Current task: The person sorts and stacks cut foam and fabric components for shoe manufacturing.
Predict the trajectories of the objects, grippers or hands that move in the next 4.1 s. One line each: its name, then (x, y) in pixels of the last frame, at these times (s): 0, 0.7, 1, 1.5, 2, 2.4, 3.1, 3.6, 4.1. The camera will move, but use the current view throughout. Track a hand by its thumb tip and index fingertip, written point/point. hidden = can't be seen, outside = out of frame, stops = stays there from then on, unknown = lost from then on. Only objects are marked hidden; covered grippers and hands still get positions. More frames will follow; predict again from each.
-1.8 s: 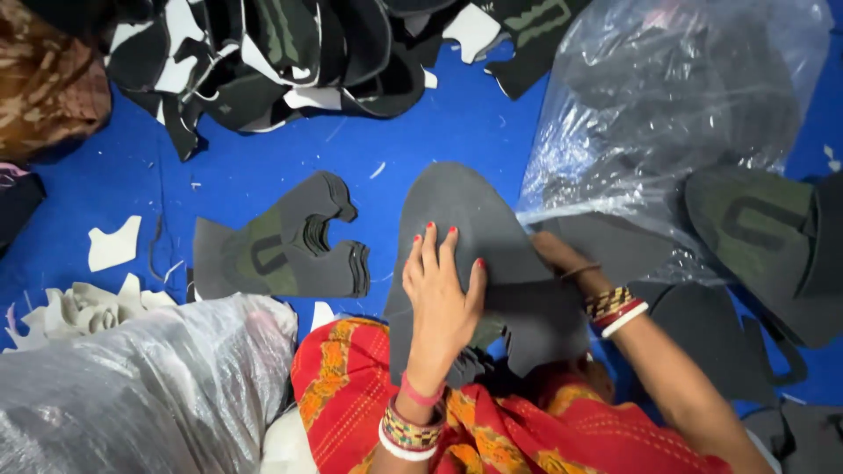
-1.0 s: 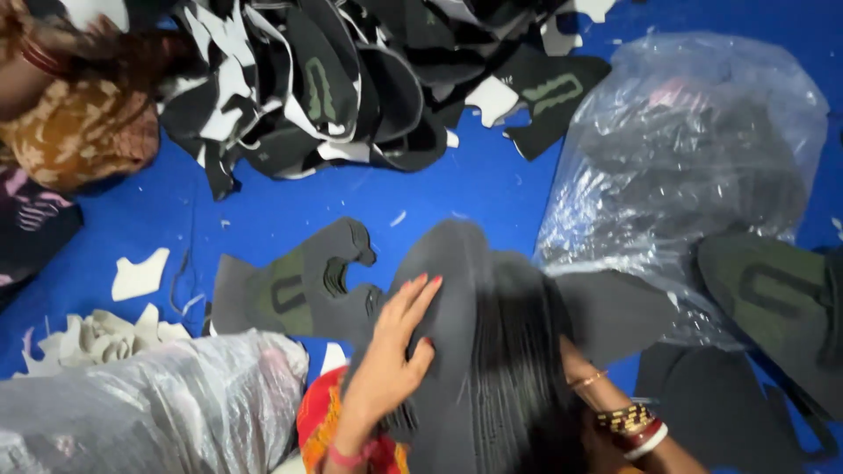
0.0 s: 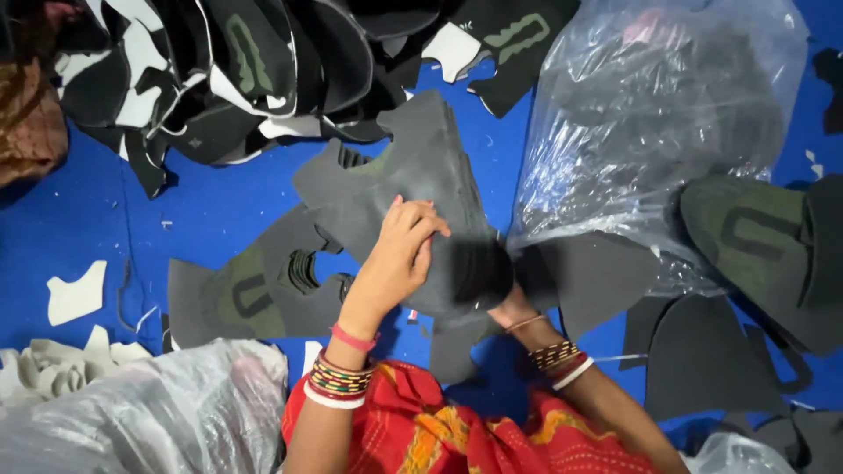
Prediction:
stack of plain grey shoe uppers: (408, 204) (381, 198) (378, 189) (380, 195) (378, 197) (380, 198) (372, 205) stops
thin white marking pen: hidden (510, 228) (467, 234) (459, 237) (459, 260) (531, 236) (479, 242) (502, 238) (492, 252)
left hand: (428, 240)/(445, 230) (431, 288)/(402, 238) (431, 288)/(404, 239) (421, 284)/(399, 230) (423, 284)/(403, 236) (394, 253)/(391, 224) (414, 298)/(398, 234) (409, 297)/(396, 237) (412, 294)/(401, 241)
right hand: (485, 268)/(474, 252) (509, 226)/(493, 262) (434, 243)/(424, 237) (434, 245)/(429, 242) (433, 258)/(429, 256) (489, 243)/(487, 239) (451, 252)/(447, 248) (472, 254)/(474, 247) (483, 272)/(477, 258)

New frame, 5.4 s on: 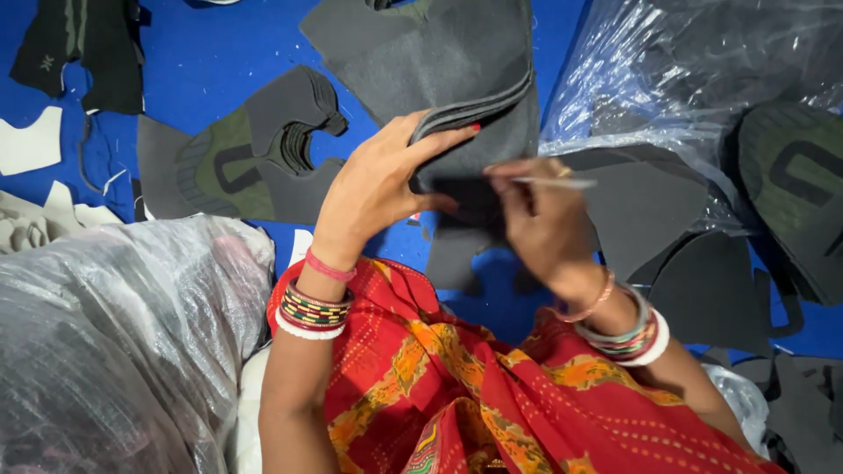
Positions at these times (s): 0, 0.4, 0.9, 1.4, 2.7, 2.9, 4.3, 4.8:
thin white marking pen: (547, 182) (584, 170) (528, 190) (462, 193) (534, 156) (528, 177) (533, 193) (524, 170)
left hand: (454, 206)/(474, 122) (438, 167)/(460, 121) (429, 138)/(443, 134) (451, 198)/(462, 135) (435, 157)/(456, 130) (432, 159)/(454, 131) (443, 153)/(455, 127) (463, 187)/(466, 134)
right hand: (503, 172)/(504, 168) (533, 180)/(535, 174) (492, 180)/(490, 171) (489, 180)/(480, 165) (499, 153)/(493, 145) (491, 172)/(489, 162) (496, 180)/(496, 173) (531, 167)/(510, 155)

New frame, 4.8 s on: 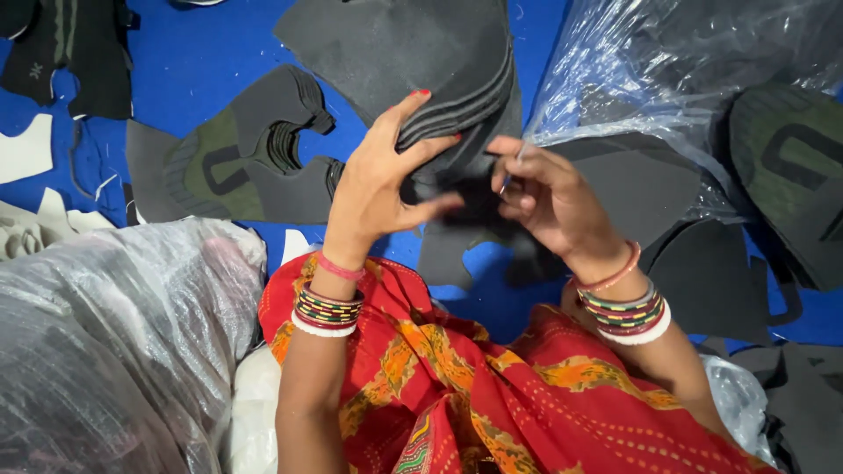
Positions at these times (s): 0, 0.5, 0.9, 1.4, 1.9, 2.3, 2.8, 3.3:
thin white marking pen: (514, 165) (502, 159) (497, 164) (520, 170) (524, 119) (517, 156) (458, 209) (525, 150)
left hand: (450, 184)/(450, 130) (426, 125)/(428, 89) (431, 132)/(434, 95) (439, 147)/(445, 109) (436, 147)/(446, 100) (430, 142)/(437, 94) (431, 142)/(439, 92) (438, 149)/(447, 103)
right hand: (521, 161)/(499, 150) (466, 150)/(461, 145) (465, 157)/(461, 149) (508, 184)/(507, 149) (490, 142)/(482, 133) (492, 158)/(487, 156) (474, 180)/(462, 166) (509, 169)/(503, 139)

